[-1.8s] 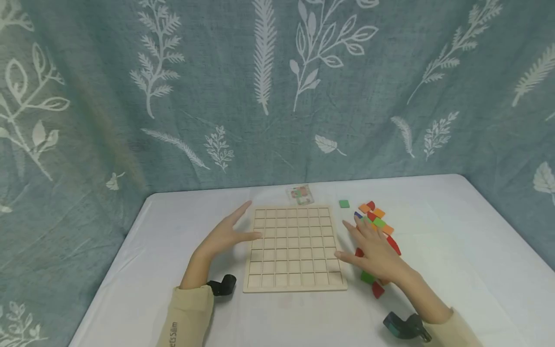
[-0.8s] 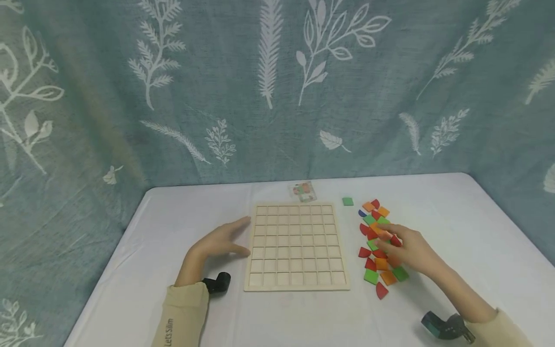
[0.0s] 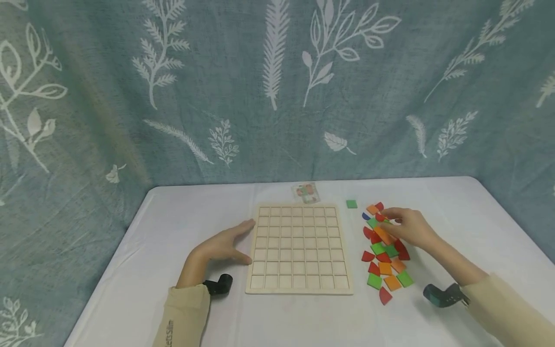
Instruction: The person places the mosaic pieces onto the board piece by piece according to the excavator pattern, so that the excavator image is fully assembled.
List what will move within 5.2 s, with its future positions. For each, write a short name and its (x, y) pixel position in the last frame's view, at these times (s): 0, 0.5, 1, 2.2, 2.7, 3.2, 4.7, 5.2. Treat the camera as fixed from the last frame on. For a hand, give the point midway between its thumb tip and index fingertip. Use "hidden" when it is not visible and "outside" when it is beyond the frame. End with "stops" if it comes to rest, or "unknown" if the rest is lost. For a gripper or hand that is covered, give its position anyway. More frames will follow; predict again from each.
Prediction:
blue semicircle mosaic piece: (365, 217) (365, 217) (365, 217) hidden (365, 213) (366, 215) (369, 202) (356, 200)
right hand: (365, 218) (356, 211) (349, 213) (350, 213) (351, 211) (352, 208) (354, 200) (342, 199)

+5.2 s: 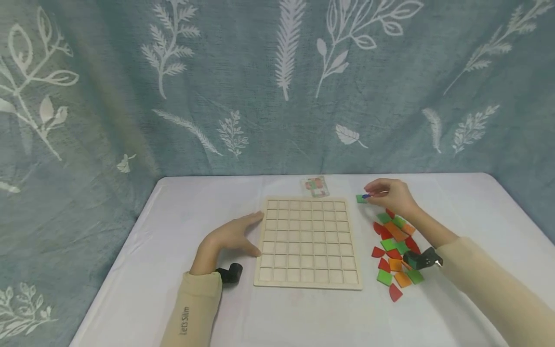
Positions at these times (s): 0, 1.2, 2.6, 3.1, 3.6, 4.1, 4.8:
blue semicircle mosaic piece: (367, 196) (282, 203) (291, 201) (292, 203) stops
right hand: (352, 195) (271, 203) (279, 203) (282, 204) (282, 202) (288, 203) (319, 209)

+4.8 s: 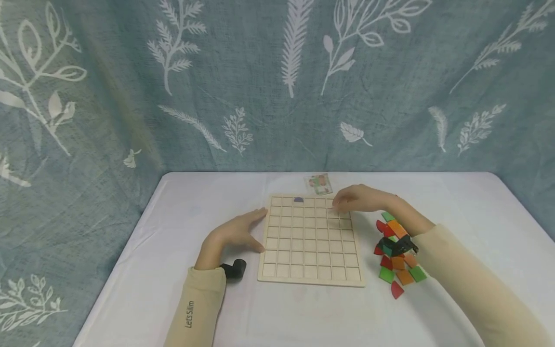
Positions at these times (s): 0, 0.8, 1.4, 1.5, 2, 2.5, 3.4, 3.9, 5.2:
orange square mosaic piece: (411, 228) (411, 228) (411, 228) (411, 228) (411, 228) (411, 225) (412, 216) (401, 208) (319, 201)
right hand: (322, 207) (371, 195) (375, 199) (375, 204) (391, 220) (393, 223) (396, 216) (384, 207) (305, 200)

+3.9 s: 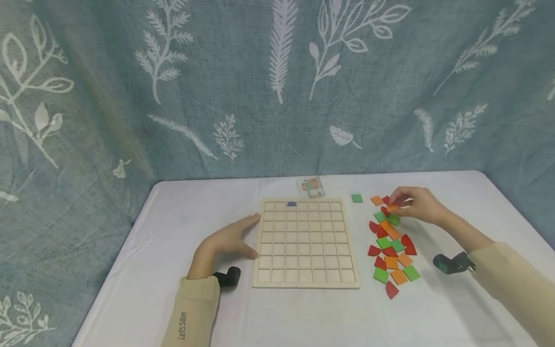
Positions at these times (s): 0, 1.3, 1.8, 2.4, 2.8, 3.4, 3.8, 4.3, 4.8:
orange square mosaic piece: (392, 208) (312, 204) (301, 206) stops
right hand: (376, 208) (298, 203) (287, 207) (288, 206) (287, 200) (313, 206) (343, 210) (369, 221) (360, 226)

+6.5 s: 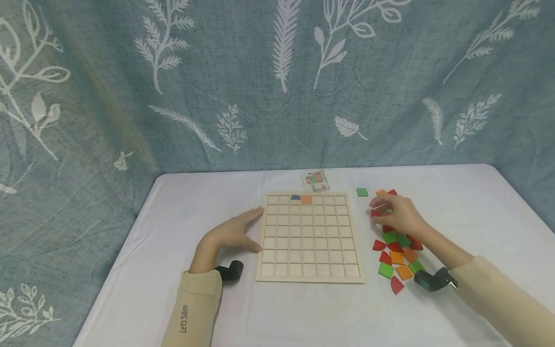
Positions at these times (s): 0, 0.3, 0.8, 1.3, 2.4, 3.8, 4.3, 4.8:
red quarter-circle mosaic piece: (376, 213) (370, 206) (346, 197) (325, 193) (320, 196) stops
right hand: (358, 212) (354, 205) (331, 197) (308, 194) (302, 195) (303, 197) (316, 195) (345, 198)

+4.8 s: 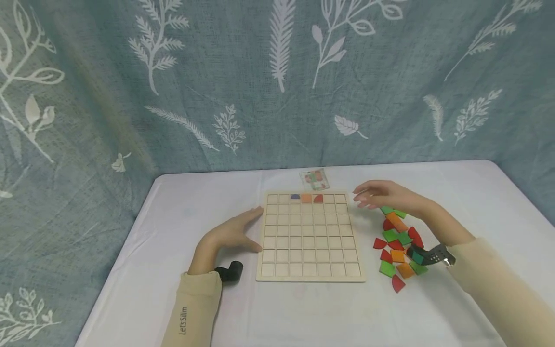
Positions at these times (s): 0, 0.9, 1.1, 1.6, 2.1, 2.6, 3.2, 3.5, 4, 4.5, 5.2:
red quarter-circle mosaic piece: (418, 242) (418, 242) (418, 242) (419, 240) (425, 242) (427, 244) (430, 249) (431, 248) (433, 244) (434, 235) (369, 205)
right hand: (345, 197) (400, 224) (399, 230) (397, 236) (400, 238) (403, 240) (409, 237) (415, 235) (417, 231) (418, 222) (360, 195)

